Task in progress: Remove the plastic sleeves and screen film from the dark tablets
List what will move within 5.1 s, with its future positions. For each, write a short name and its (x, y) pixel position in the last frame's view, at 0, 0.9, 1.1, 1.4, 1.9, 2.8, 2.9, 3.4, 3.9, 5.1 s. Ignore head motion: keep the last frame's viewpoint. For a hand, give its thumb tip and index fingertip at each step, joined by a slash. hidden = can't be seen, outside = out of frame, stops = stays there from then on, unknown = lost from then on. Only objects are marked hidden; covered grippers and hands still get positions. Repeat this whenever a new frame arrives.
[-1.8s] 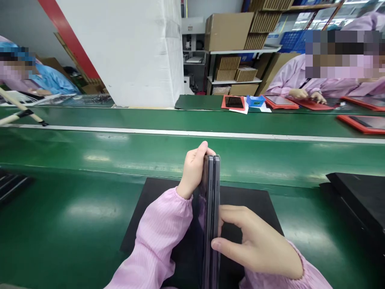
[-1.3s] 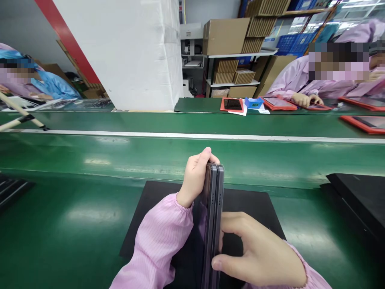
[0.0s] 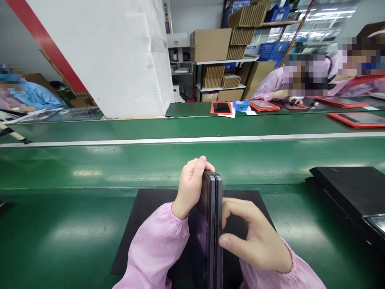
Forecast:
dark gray tablet in clear film: (218, 229) (226, 241) (221, 238) (218, 236) (200, 227) (207, 189) (207, 195) (212, 219) (220, 216) (216, 236)
dark gray tablet in clear film: (208, 229) (216, 238) (212, 236) (209, 235) (193, 228) (197, 191) (196, 197) (200, 219) (206, 216) (203, 235)
left hand: (207, 154)/(213, 177) (221, 164)/(226, 190) (219, 160)/(223, 186) (214, 153)/(218, 177) (190, 143)/(197, 162) (183, 144)/(195, 161) (179, 146)/(189, 165) (190, 157)/(193, 173) (195, 155)/(193, 171) (198, 163)/(201, 180)
right hand: (213, 233)/(226, 234) (240, 194)/(231, 223) (233, 195)/(226, 217) (227, 195)/(226, 217) (202, 199)/(200, 198) (196, 219)/(202, 208) (193, 230)/(199, 221) (204, 283)/(196, 219) outside/(195, 196) outside/(200, 205)

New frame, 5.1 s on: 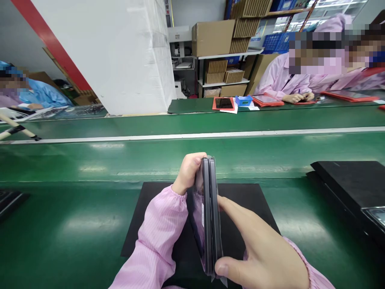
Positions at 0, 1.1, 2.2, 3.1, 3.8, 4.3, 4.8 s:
dark gray tablet in clear film: (216, 218) (219, 221) (216, 220) (215, 211) (226, 233) (214, 260) (196, 223)
dark gray tablet in clear film: (205, 218) (206, 221) (205, 221) (204, 211) (211, 231) (206, 264) (175, 229)
left hand: (199, 155)/(202, 172) (203, 158)/(203, 173) (203, 157)/(204, 173) (202, 150)/(205, 167) (204, 163)/(206, 178) (209, 263)/(207, 252) (163, 236)/(181, 208)
right hand: (206, 265)/(201, 193) (211, 242)/(203, 195) (211, 235)/(205, 191) (208, 243)/(202, 186) (221, 270)/(205, 201) outside/(200, 247) (212, 224)/(200, 225)

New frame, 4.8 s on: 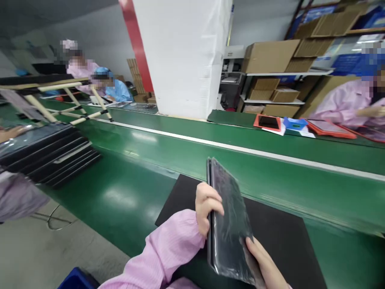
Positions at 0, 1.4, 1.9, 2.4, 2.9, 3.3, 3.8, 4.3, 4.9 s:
dark gray tablet in clear film: (232, 223) (223, 203) (225, 205) (216, 197) (211, 203) (214, 212) (305, 257) (272, 245) (263, 228)
dark gray tablet in clear film: (211, 221) (222, 169) (223, 170) (217, 167) (207, 199) (210, 209) (204, 207) (199, 205) (208, 205)
left hand: (213, 216)/(220, 205) (205, 221)/(207, 214) (205, 223)/(207, 213) (204, 220)/(203, 213) (203, 216)/(200, 209) (199, 212)/(197, 215) unknown

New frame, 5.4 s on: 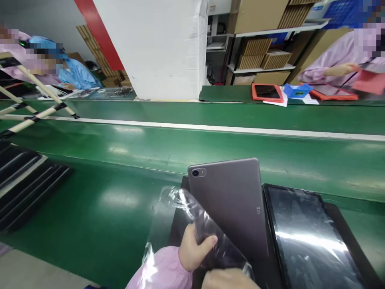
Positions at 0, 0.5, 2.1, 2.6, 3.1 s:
dark gray tablet in clear film: (310, 239) (310, 239) (282, 240) outside hidden
dark gray tablet in clear film: (229, 213) (230, 212) (209, 230) (293, 228) outside
black foam tray: (266, 242) (266, 242) (233, 229) (293, 252) outside
left hand: (215, 234)/(211, 230) (217, 236)/(213, 234) (185, 215)/(162, 193) unknown

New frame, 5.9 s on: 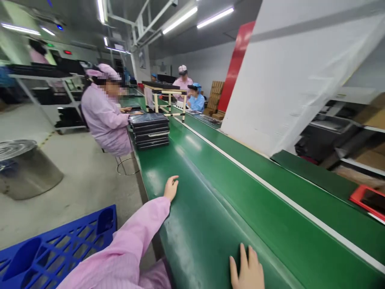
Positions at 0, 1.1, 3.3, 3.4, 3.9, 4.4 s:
stack of black trays with tablets: (150, 132) (151, 126) (227, 177) (232, 177) (241, 179) (264, 185)
left hand: (178, 180)/(179, 177) (134, 142)/(134, 141) (193, 172)/(196, 174) (197, 172)/(199, 174) (205, 173)/(206, 175) (226, 179)/(229, 180)
right hand: (232, 258)/(238, 245) (165, 138)/(166, 136) (225, 207)/(237, 200) (228, 209)/(241, 201) (238, 211)/(249, 206) (264, 216)/(271, 214)

